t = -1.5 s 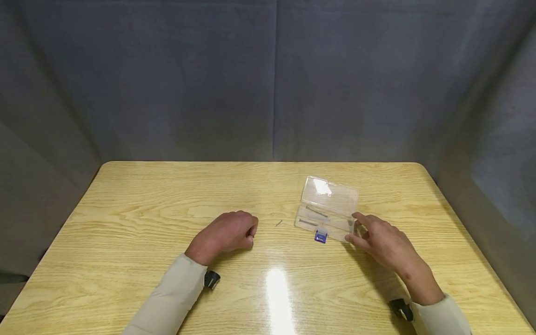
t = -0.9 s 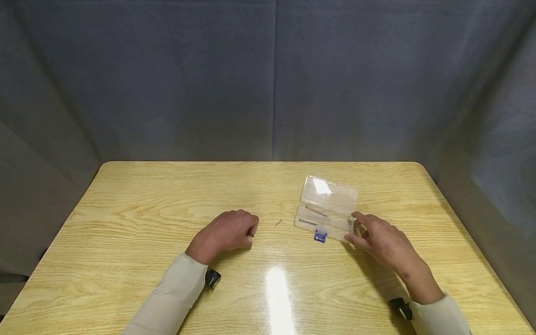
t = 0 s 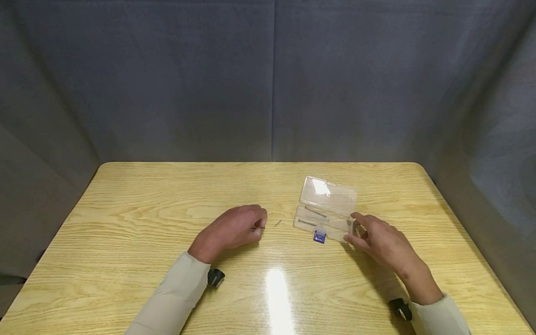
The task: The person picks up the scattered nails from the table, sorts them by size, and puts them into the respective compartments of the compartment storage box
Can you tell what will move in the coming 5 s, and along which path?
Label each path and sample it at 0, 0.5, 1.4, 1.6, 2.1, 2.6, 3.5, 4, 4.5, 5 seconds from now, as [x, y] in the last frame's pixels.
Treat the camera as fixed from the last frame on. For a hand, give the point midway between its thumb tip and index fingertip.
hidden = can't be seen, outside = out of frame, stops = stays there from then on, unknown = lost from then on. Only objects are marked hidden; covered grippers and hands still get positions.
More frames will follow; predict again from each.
left hand: [257, 225] [273, 218] [282, 214] [285, 213] [297, 211] [301, 210] [313, 214] [319, 213] [316, 212] [309, 212]

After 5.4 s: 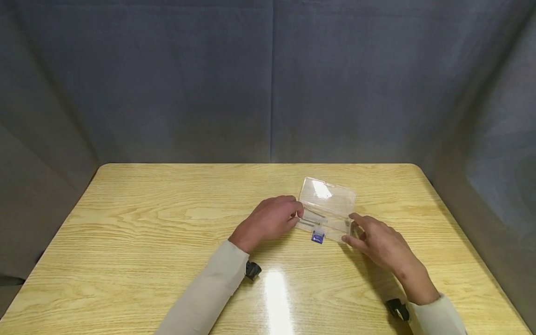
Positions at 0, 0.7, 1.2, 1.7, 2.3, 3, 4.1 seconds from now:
left hand: [297, 214] [278, 216] [275, 217] [275, 219] [274, 218] [275, 219] [287, 216]

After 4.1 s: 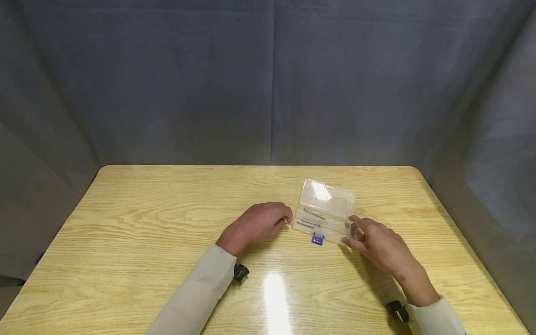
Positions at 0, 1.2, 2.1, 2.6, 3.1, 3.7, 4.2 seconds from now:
left hand: [287, 218] [317, 215] [333, 219] [322, 218] [313, 219] [287, 220] [270, 223]

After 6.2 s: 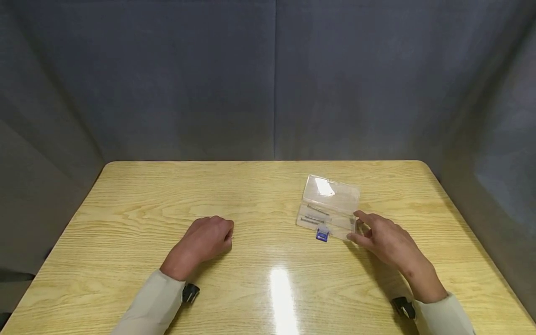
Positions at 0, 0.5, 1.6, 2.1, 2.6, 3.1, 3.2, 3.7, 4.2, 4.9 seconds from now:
left hand: [228, 234] [229, 235] [240, 228] [253, 231] [267, 229] [286, 222] [290, 220] [308, 215] [322, 215] [334, 215]

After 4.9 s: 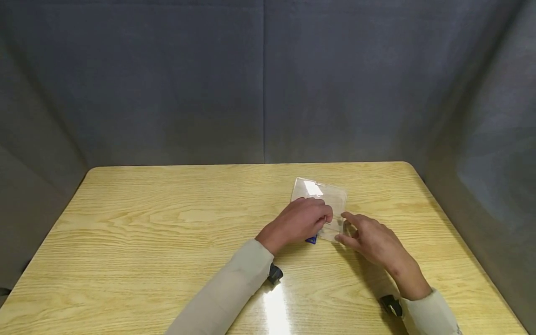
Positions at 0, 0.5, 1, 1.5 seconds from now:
left hand: [324, 216] [325, 218] [320, 218] [308, 217]

